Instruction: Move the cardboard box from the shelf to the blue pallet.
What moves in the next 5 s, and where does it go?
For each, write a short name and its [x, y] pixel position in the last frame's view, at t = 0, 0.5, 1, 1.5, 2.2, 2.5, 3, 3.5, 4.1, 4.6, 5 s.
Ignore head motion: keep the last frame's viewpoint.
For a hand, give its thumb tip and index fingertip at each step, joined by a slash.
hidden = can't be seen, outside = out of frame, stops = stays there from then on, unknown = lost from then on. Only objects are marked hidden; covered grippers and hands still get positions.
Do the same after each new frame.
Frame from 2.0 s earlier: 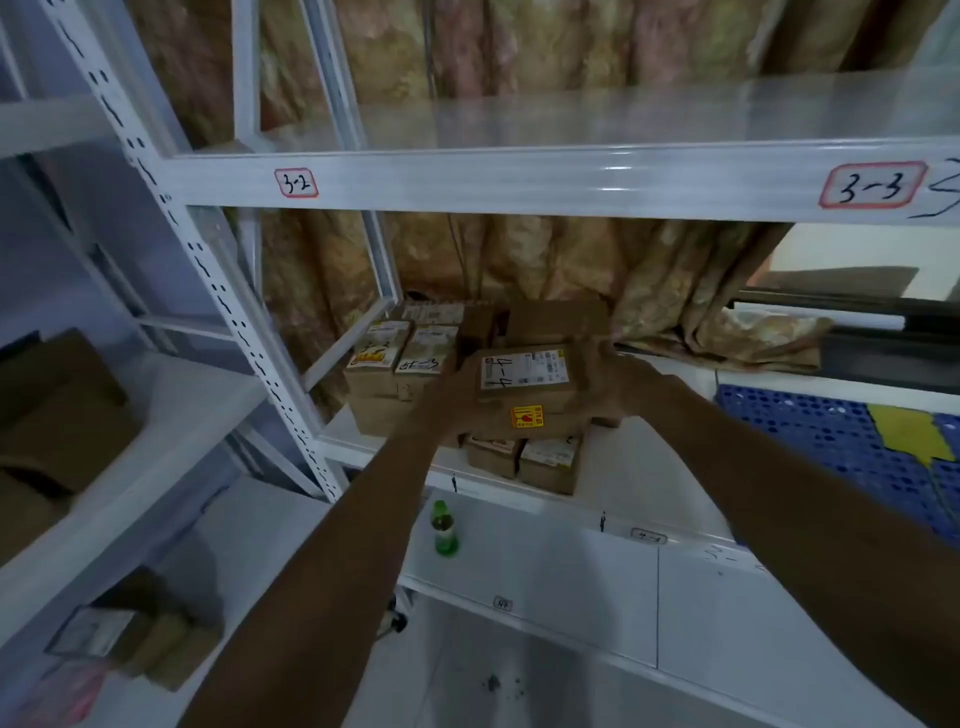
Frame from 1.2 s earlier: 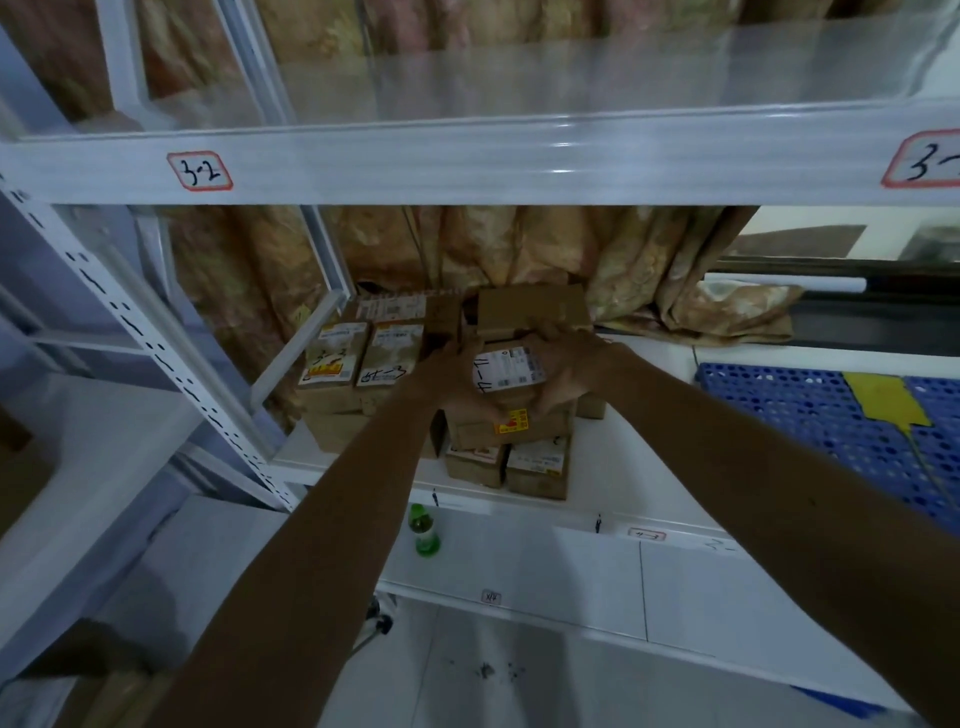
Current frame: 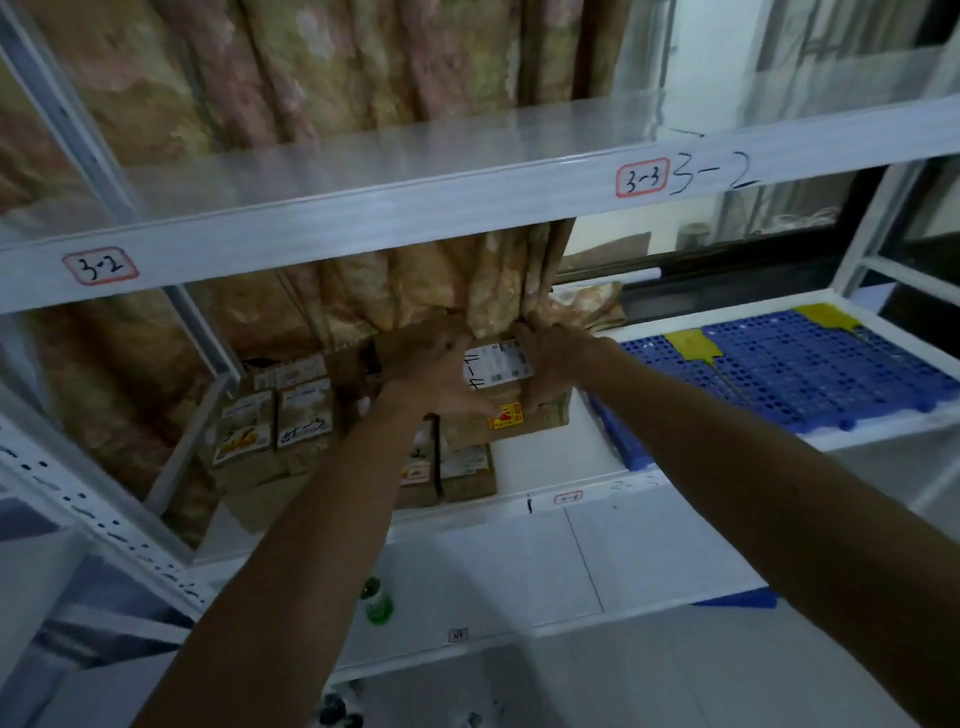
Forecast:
cardboard box with white label and yellow sticker: [499, 387] [684, 393] [891, 367] [856, 339] [796, 314] [784, 331] [765, 320] [759, 314] stops
left hand: [501, 416]/[471, 336] [713, 427]/[664, 337] [946, 395]/[872, 303] [901, 357]/[837, 288] [823, 318]/[784, 278] [790, 341]/[772, 313] [754, 336]/[759, 300] [751, 323]/[750, 294] [761, 329]/[752, 294] [829, 324]/[770, 269] [955, 346]/[852, 285]
right hand: [523, 414]/[510, 327] [725, 425]/[710, 328] outside/[937, 306] [920, 358]/[890, 283] [848, 323]/[828, 265] [833, 338]/[807, 284] [802, 328]/[788, 286] [794, 325]/[783, 283] [796, 325]/[781, 281] [885, 316]/[868, 263] outside

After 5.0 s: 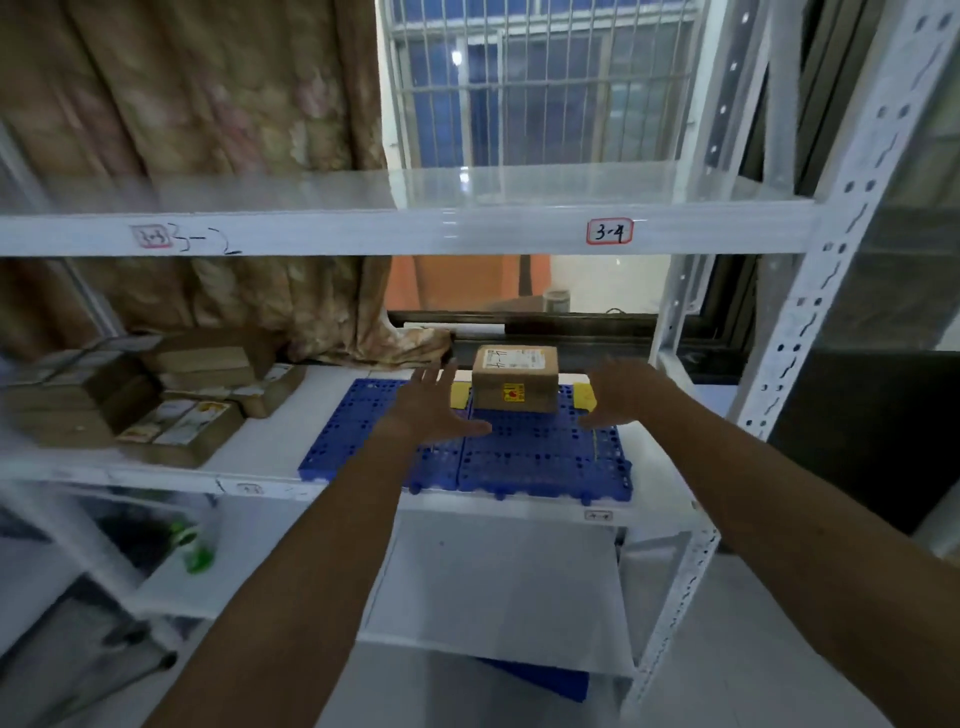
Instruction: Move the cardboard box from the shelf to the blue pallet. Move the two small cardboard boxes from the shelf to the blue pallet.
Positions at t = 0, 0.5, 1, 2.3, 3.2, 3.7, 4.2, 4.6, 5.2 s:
left hand: [490, 426]/[451, 357] [281, 470]/[234, 401] outside [146, 420]/[145, 393] [144, 437]/[164, 422] [144, 436]/[164, 419] [158, 437]/[165, 407] [162, 434]/[164, 403] [154, 430]/[156, 401]
right hand: [579, 424]/[598, 384] [383, 437]/[395, 376] [106, 492]/[128, 429] [157, 420]/[197, 387] [146, 427]/[199, 408] [157, 433]/[207, 411] [167, 426]/[209, 398] [180, 436]/[218, 406] [178, 433]/[217, 403]

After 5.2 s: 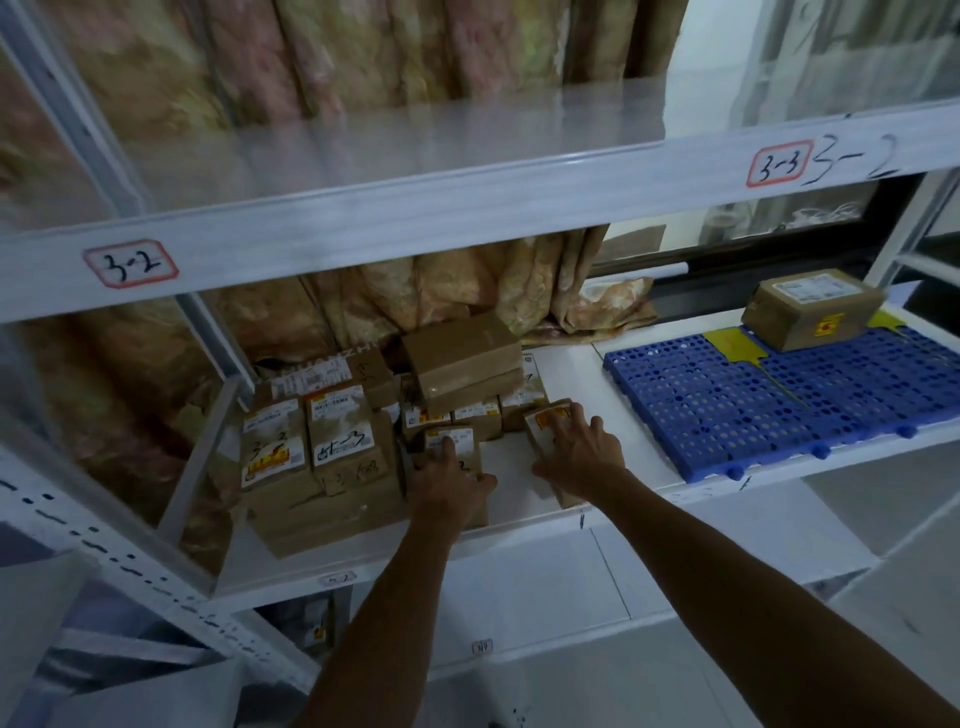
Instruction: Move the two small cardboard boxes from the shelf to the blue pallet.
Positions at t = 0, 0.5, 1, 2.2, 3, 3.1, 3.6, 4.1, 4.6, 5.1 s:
small labeled cardboard box: [453, 468] [506, 418] [650, 415] [949, 384] [864, 370] [865, 371] [849, 374] [854, 365] [856, 358] [862, 363]
small labeled cardboard box: [559, 449] [640, 414] [847, 421] outside [900, 360] [891, 363] [883, 364] [872, 364] [868, 358] [863, 360]
left hand: [494, 473]/[446, 436] [551, 429]/[502, 381] [720, 435]/[648, 369] outside/[941, 356] [911, 368]/[852, 350] [915, 370]/[855, 353] [886, 354]/[827, 356] [877, 349]/[834, 337] [877, 342]/[833, 332] [874, 331]/[828, 318]
right hand: [530, 467]/[547, 417] [603, 427]/[642, 374] [800, 429]/[860, 361] outside [920, 358]/[908, 327] [911, 363]/[896, 333] [905, 347]/[889, 333] [900, 343]/[884, 334] [894, 336]/[888, 325] [909, 315]/[908, 295]

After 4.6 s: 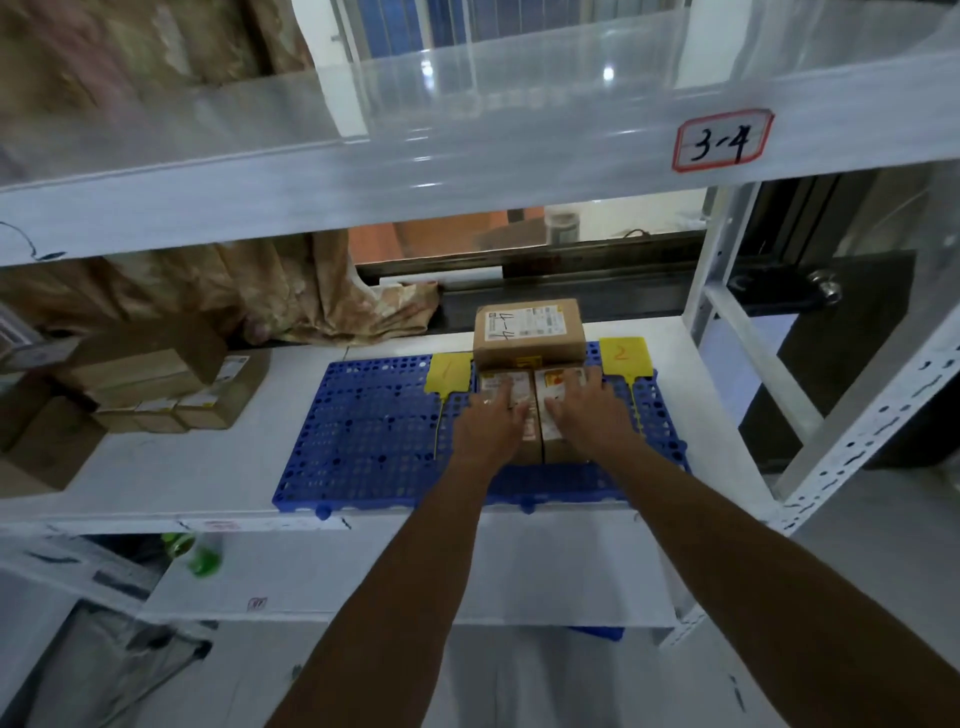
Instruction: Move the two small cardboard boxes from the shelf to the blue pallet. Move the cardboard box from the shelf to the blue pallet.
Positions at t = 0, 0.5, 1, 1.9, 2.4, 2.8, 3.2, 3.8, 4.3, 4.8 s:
left hand: [523, 401]/[504, 380] [500, 389]/[476, 365] [461, 380]/[421, 351] outside outside outside outside [32, 397]/[30, 349] [87, 393]/[77, 316] [94, 399]/[88, 322]
right hand: [548, 397]/[568, 380] [547, 377]/[580, 350] [523, 373]/[540, 331] [106, 591]/[142, 509] outside outside/[8, 535] [20, 444]/[42, 421] [87, 372]/[125, 327] [117, 384]/[120, 314] [104, 407]/[130, 325]

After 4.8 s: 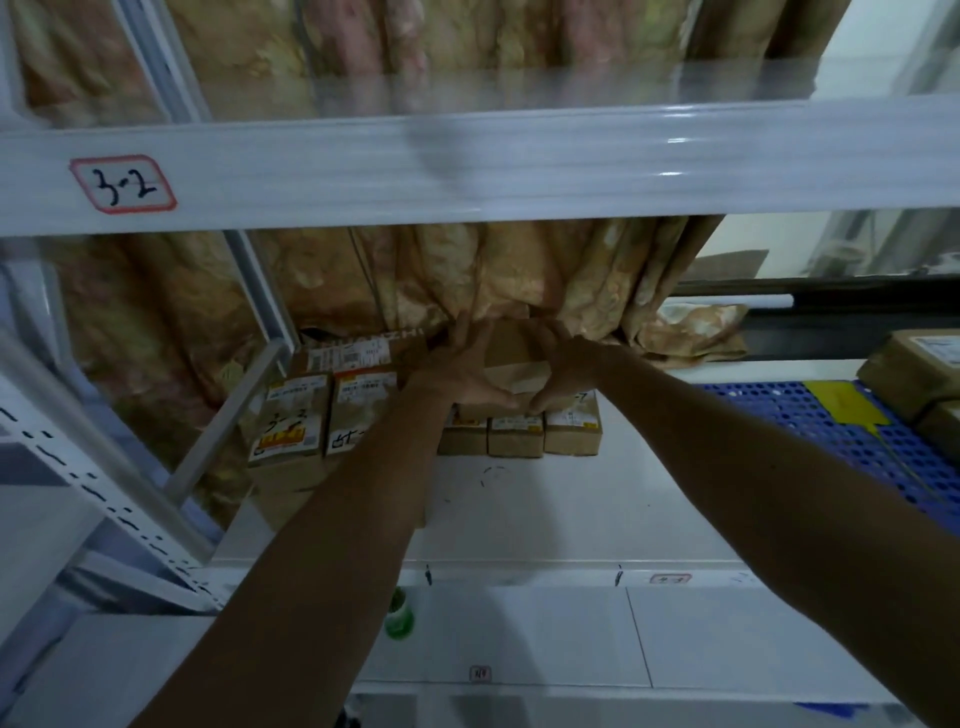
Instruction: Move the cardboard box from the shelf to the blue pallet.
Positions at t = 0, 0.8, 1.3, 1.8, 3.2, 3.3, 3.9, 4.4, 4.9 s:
plain brown cardboard box: [510, 365] [509, 377] [512, 377] [511, 379] [650, 377] [715, 385] outside outside [855, 393]
left hand: [521, 405]/[490, 313] [503, 427]/[480, 329] [498, 423]/[489, 331] [501, 421]/[490, 327] [628, 466]/[649, 277] [689, 477]/[716, 275] outside outside/[957, 404] [872, 446]/[828, 334]
right hand: [530, 417]/[529, 321] [545, 424]/[535, 328] [531, 421]/[528, 329] [530, 418]/[529, 329] [682, 458]/[704, 290] [756, 474]/[786, 290] outside outside [893, 450]/[878, 336]

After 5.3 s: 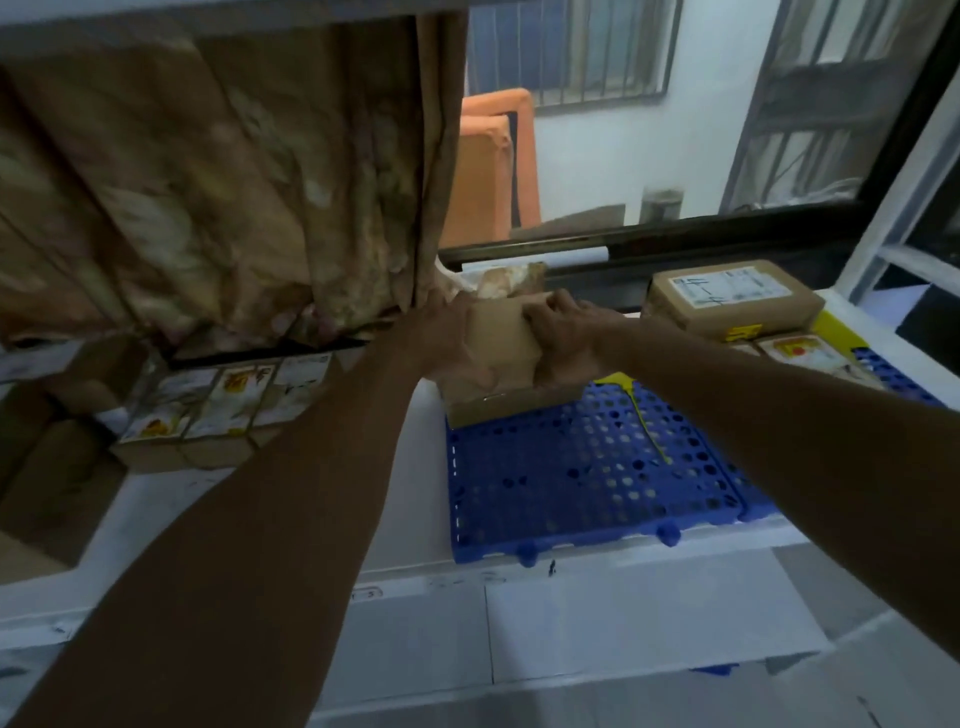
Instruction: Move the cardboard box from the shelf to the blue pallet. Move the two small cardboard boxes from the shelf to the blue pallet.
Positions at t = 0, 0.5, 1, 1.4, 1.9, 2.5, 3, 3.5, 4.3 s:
plain brown cardboard box: [504, 354] [501, 348] [498, 344] [504, 336] stops
left hand: [500, 385]/[473, 292] [491, 380]/[474, 304] [490, 372]/[468, 300] [495, 383]/[472, 300] [498, 389]/[450, 295] [441, 483]/[351, 368] [28, 723]/outside unknown
right hand: [531, 386]/[532, 309] [537, 375]/[524, 302] [533, 369]/[527, 300] [532, 370]/[532, 301] [580, 388]/[590, 290] [626, 378]/[620, 311] [402, 441]/[424, 354] outside outside

